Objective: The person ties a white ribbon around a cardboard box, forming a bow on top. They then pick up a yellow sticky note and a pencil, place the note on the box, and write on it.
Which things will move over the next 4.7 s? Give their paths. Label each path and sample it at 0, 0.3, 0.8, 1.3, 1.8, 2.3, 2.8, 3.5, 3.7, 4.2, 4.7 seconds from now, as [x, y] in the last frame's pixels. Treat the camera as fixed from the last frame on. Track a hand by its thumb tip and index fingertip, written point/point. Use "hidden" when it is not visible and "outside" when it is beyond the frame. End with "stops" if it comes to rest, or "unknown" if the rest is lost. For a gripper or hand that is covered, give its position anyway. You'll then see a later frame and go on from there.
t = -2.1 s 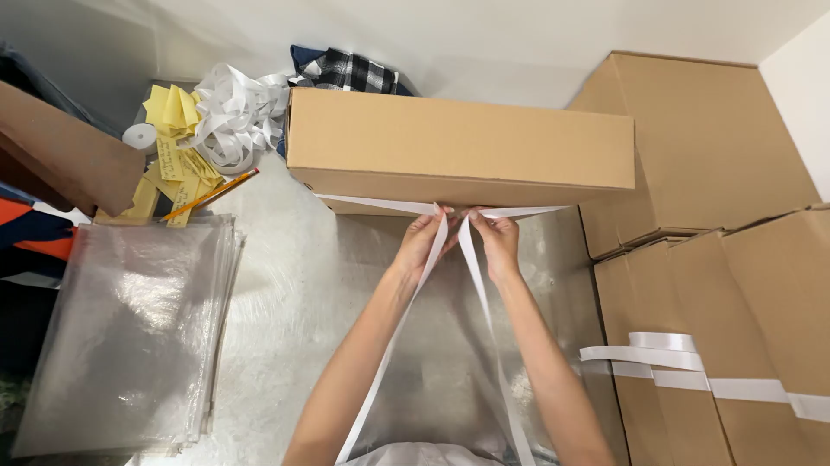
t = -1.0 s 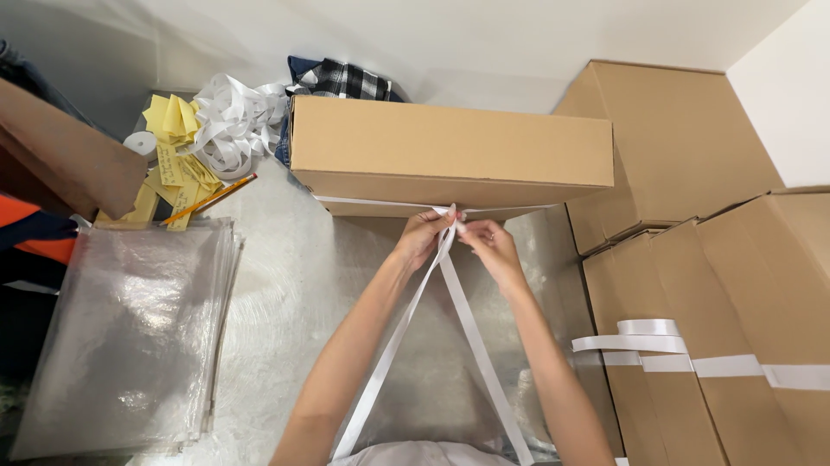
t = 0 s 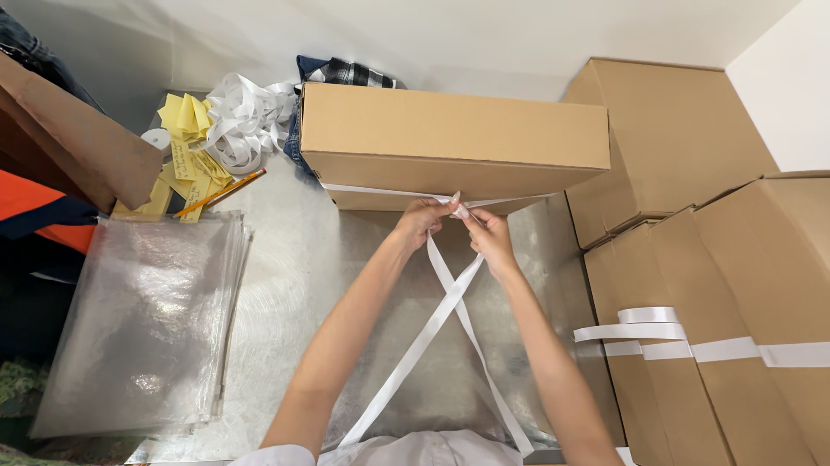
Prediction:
left hand: [468, 198]/[450, 210] [465, 197]/[448, 205] [451, 199]/[439, 200] [446, 202]/[448, 203] [444, 203]/[447, 206] [421, 204]/[435, 209] [452, 229]/[436, 214] [432, 199]/[440, 194] [441, 204]/[451, 198] [459, 205]/[472, 207] [466, 172]/[478, 173]
right hand: [461, 211]/[456, 212] [465, 210]/[466, 203] [471, 214]/[467, 203] [472, 212]/[475, 199] [470, 208]/[474, 198] [473, 204]/[476, 200] [472, 202]/[476, 201] [464, 204]/[464, 207] [454, 210]/[449, 214] [445, 213]/[443, 207] [437, 219]/[435, 221]

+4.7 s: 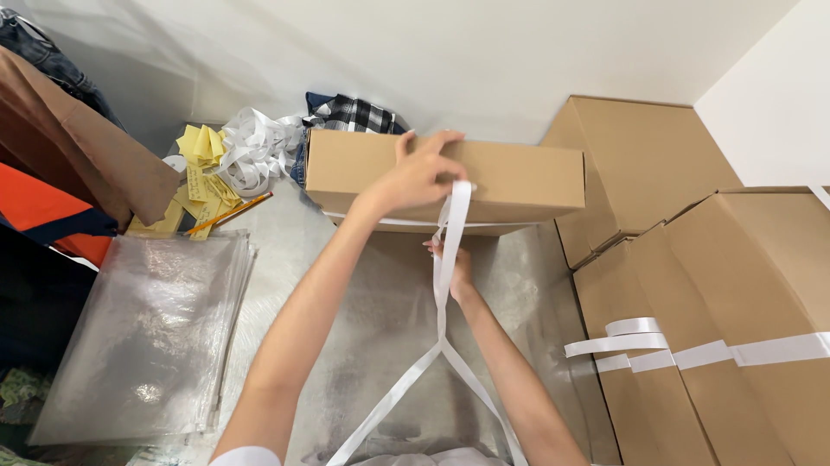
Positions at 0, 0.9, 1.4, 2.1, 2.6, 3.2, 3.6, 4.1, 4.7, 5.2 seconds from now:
flat brown cardboard box: [442, 183] [443, 181] [445, 182] [444, 191] [403, 199] [348, 209] [351, 279] [347, 310] [360, 307] [402, 280]
long white ribbon: [451, 233] [457, 226] [454, 225] [454, 236] [412, 239] [327, 261] [359, 240] [358, 277] [365, 278] [405, 270]
left hand: [453, 189]/[464, 190] [452, 132]/[451, 127] [461, 135]/[456, 134] [457, 226]/[458, 158] [397, 232]/[408, 155] [296, 264]/[292, 173] [241, 341]/[243, 258] [275, 370]/[283, 317] [301, 377]/[308, 318] [406, 361]/[418, 322]
right hand: [431, 238]/[429, 241] [434, 235]/[429, 239] [436, 232]/[431, 236] [440, 232]/[438, 237] [438, 256]/[440, 254] [427, 244]/[427, 237] [441, 222]/[434, 216] [430, 179]/[425, 170] [457, 141]/[451, 135] [401, 203]/[394, 186]

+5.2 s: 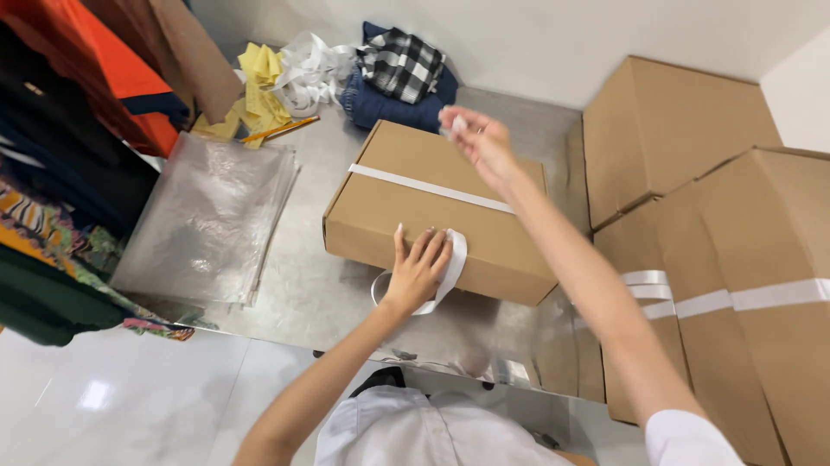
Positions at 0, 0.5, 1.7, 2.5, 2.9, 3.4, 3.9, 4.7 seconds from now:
long white ribbon: [447, 193] [459, 216] [457, 225] [458, 221] [459, 216] [452, 208] [459, 211] [458, 216]
left hand: [433, 280]/[451, 243] [449, 289]/[461, 267] [461, 226]/[464, 219] [463, 222]/[463, 218] [458, 221]/[463, 218] [451, 220]/[456, 215] [460, 217]/[459, 212] [464, 218]/[462, 215]
right hand: [455, 126]/[450, 109] [454, 228]/[453, 212] [451, 258]/[446, 253] [475, 155]/[480, 158] [457, 142]/[462, 144] [444, 168]/[442, 171] [472, 208]/[470, 209] [507, 348]/[499, 341]

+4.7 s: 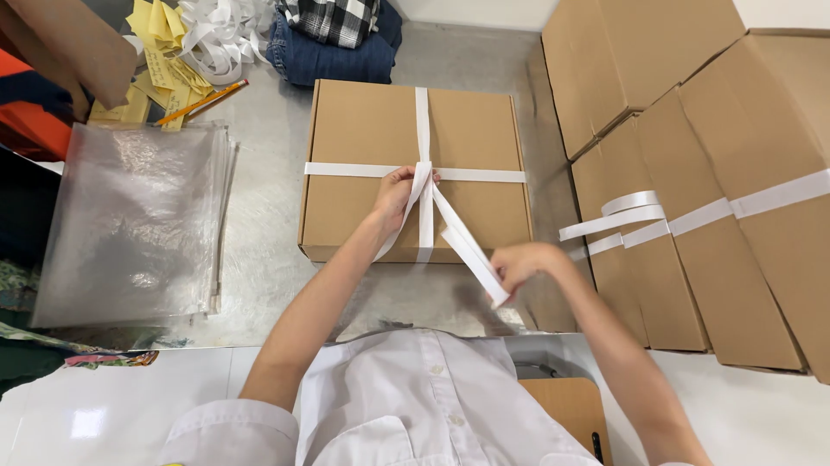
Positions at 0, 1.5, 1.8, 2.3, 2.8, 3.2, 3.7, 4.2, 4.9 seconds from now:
left hand: [432, 176]/[430, 172] [428, 178]/[425, 178] [427, 177]/[425, 178] [424, 179]/[421, 185] [425, 184]/[423, 188] [428, 181]/[425, 187] [429, 172]/[428, 178] stops
right hand: [500, 307]/[491, 300] [503, 95]/[470, 104] [476, 108]/[468, 95] [474, 132]/[464, 114] [497, 97]/[502, 80] [488, 123]/[501, 97] [435, 200]/[433, 195] [449, 203]/[447, 206] [477, 194]/[492, 187]

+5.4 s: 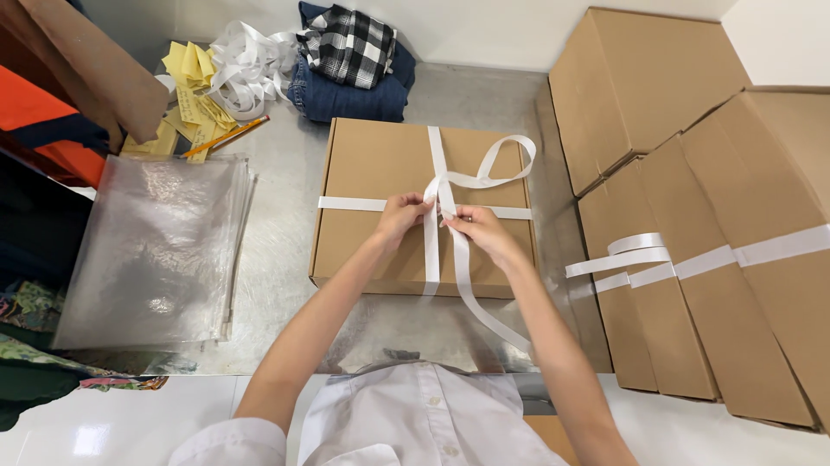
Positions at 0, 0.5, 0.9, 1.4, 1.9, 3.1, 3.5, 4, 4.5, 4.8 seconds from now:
left hand: [437, 202]/[437, 203] [444, 189]/[437, 189] [442, 192]/[436, 189] [441, 188]/[435, 187] [437, 184]/[429, 186] [434, 182]/[427, 181] [425, 179]/[418, 183] [429, 176]/[421, 182] [430, 184]/[424, 184] [416, 188]/[412, 188]
right hand: [445, 218]/[444, 221] [439, 224]/[437, 230] [416, 230]/[414, 239] [403, 229]/[403, 238] [446, 211]/[437, 219] [430, 210]/[427, 207] [487, 186]/[488, 186] [453, 195]/[448, 177] [428, 192]/[435, 198] [436, 194]/[439, 200]

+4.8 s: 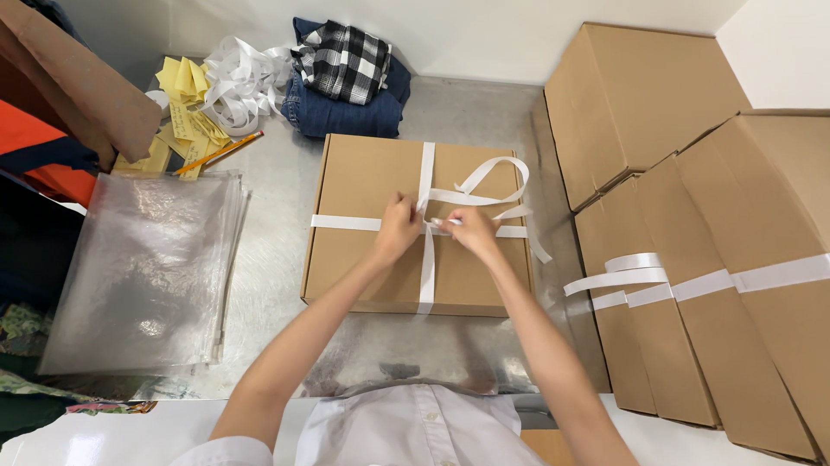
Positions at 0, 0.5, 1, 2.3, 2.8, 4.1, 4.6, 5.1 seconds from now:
left hand: [416, 215]/[413, 215] [410, 217]/[407, 217] [403, 219]/[398, 212] [353, 207]/[351, 202] [423, 217]/[413, 216] [419, 221]/[420, 222] stops
right hand: [438, 222]/[441, 228] [443, 223]/[449, 229] [449, 236]/[426, 228] [452, 242]/[427, 237] [453, 241]/[429, 235] [479, 219]/[478, 207] [478, 217]/[483, 207] [446, 223]/[447, 227]

